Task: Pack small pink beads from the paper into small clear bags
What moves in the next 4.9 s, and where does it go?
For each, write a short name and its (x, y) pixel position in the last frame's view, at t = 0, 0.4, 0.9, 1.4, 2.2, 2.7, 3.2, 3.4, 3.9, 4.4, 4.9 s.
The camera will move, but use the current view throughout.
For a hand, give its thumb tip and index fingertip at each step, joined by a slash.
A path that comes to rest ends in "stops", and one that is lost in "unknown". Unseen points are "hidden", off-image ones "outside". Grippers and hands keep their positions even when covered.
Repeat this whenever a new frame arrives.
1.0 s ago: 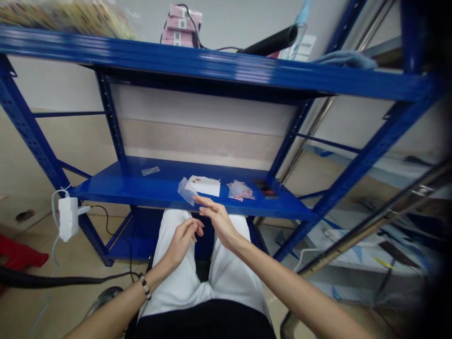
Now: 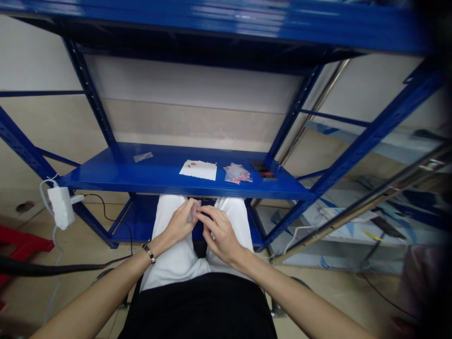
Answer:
small clear plastic zip bag: (194, 211) (195, 214) hidden hidden (183, 205) (176, 199) (179, 200) (177, 199) (175, 199) (176, 200) (183, 209)
left hand: (197, 214)/(201, 208) (197, 216)/(204, 205) (196, 226)/(204, 224) (201, 240)/(207, 236) (191, 206)/(189, 208) (189, 198)/(185, 201) (191, 201)/(185, 204) (190, 200)/(184, 203) (187, 203)/(182, 204) (190, 201)/(188, 204) (194, 212)/(192, 212)
right hand: (207, 226)/(194, 214) (209, 224)/(195, 216) (203, 238)/(195, 234) (200, 247)/(200, 248) (197, 163)/(195, 164) (198, 161)/(197, 161) (195, 162)/(197, 163) (194, 161)/(193, 162) (181, 193)/(182, 198) (181, 178)/(182, 180) (196, 163)/(195, 162)

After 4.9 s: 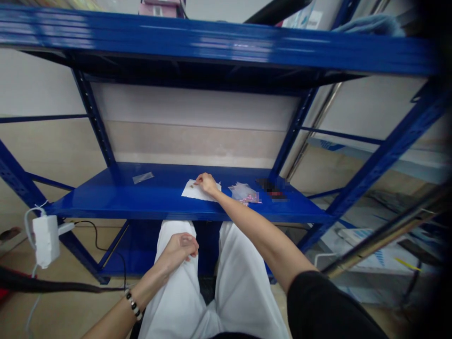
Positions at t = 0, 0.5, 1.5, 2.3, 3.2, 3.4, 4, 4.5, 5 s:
small clear plastic zip bag: (186, 243) (187, 243) (201, 261) (202, 276) (190, 247) (188, 242) (187, 242) (192, 247) (204, 270)
left hand: (199, 245)/(196, 245) (202, 244)/(196, 248) (217, 272)/(212, 269) (224, 272)/(220, 275) (208, 251)/(203, 253) (202, 243)/(200, 245) (201, 244)/(199, 244) (208, 256)/(205, 253) (221, 289)/(218, 289)
right hand: (199, 183)/(197, 182) (196, 183)/(199, 180) (210, 253)/(212, 261) (211, 249)/(208, 258) (201, 180)/(199, 180) (200, 181)/(199, 181) (201, 180)/(200, 180) (198, 234)/(198, 237) (209, 263)/(209, 270)

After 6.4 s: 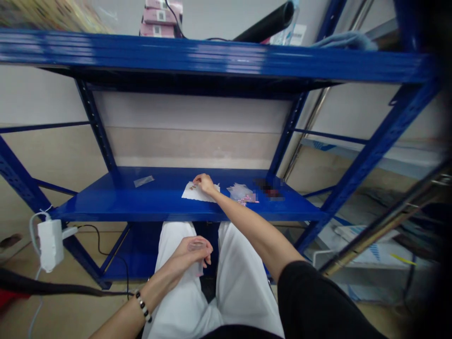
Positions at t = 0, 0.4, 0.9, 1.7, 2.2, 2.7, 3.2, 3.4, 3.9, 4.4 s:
small clear plastic zip bag: (197, 250) (193, 244) (194, 249) (210, 274) (206, 269) (189, 245) (184, 243) (183, 242) (198, 263) (202, 270)
left hand: (214, 248)/(212, 249) (206, 239)/(206, 241) (211, 253)/(205, 251) (226, 275)/(223, 273) (215, 252)/(213, 249) (197, 231)/(198, 230) (194, 228)/(194, 228) (193, 228)/(193, 228) (215, 265)/(211, 264) (213, 253)/(215, 253)
right hand: (197, 182)/(193, 182) (197, 184)/(196, 184) (200, 226)/(201, 230) (217, 253)/(215, 259) (220, 240)/(213, 235) (197, 185)/(196, 186) (193, 187)/(190, 186) (187, 182)/(187, 182) (203, 245)/(201, 251) (215, 229)/(212, 234)

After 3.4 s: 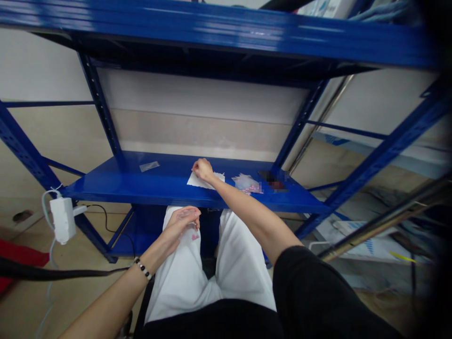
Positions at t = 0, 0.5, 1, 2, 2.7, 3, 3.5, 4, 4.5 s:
small clear plastic zip bag: (191, 225) (206, 244) (210, 250) (207, 235) (196, 229) (195, 223) (195, 227) (194, 225) (192, 223)
left hand: (201, 212)/(201, 213) (222, 247)/(217, 246) (221, 236)/(222, 236) (222, 237)/(218, 236) (211, 220)/(207, 221) (203, 211)/(205, 210) (203, 214)/(201, 215) (200, 211)/(200, 210) (197, 209)/(200, 209)
right hand: (194, 170)/(193, 170) (210, 228)/(209, 234) (223, 215)/(220, 219) (211, 222)/(211, 226) (201, 171)/(198, 171) (202, 172)/(199, 171) (209, 171)/(205, 168) (199, 175)/(199, 174) (204, 174)/(202, 173)

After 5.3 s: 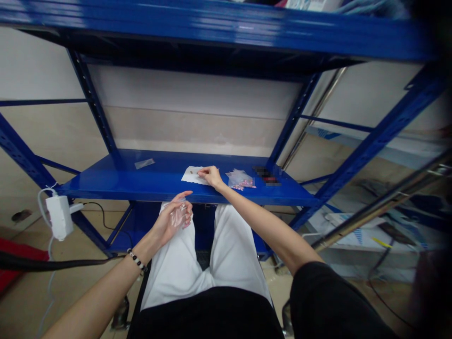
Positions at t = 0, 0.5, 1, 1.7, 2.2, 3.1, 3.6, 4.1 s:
small clear plastic zip bag: (179, 216) (180, 217) (189, 215) (210, 222) (207, 217) (210, 215) (208, 218) (211, 213)
left hand: (184, 202)/(191, 192) (183, 204)/(188, 199) (203, 221)/(201, 217) (216, 236)/(217, 235) (214, 231)/(208, 237) (213, 232)/(212, 229) (216, 235)/(214, 233) (211, 227)/(213, 230)
right hand: (199, 173)/(198, 174) (195, 172)/(195, 172) (186, 208)/(188, 208) (219, 214)/(218, 207) (212, 228)/(210, 225) (215, 222)/(211, 225) (213, 228)/(211, 227) (215, 224)/(214, 226)

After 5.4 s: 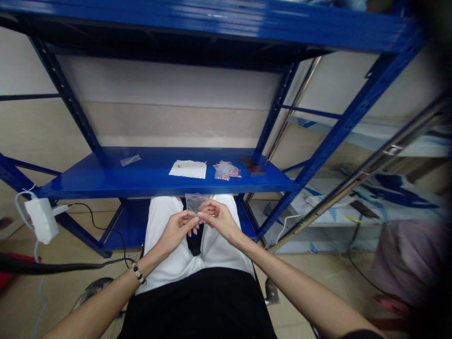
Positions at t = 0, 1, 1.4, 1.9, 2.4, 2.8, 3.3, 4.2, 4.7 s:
small clear plastic zip bag: (197, 206) (193, 213) (191, 211) (193, 211) (192, 216) (193, 216) (193, 216) (197, 206) (191, 219)
left hand: (199, 219)/(200, 221) (195, 217)/(197, 213) (193, 214)/(189, 211) (196, 217)/(195, 216) (198, 220)/(198, 222) (202, 222)/(201, 226) (202, 222)/(201, 222) (197, 213)/(201, 214) (191, 208)/(195, 214)
right hand: (199, 214)/(200, 209) (196, 221)/(199, 205) (196, 218)/(198, 210) (200, 211)/(198, 210) (198, 215)/(200, 214) (199, 213)/(201, 213) (200, 212)/(201, 215) (205, 203)/(206, 204) (199, 210)/(198, 215)

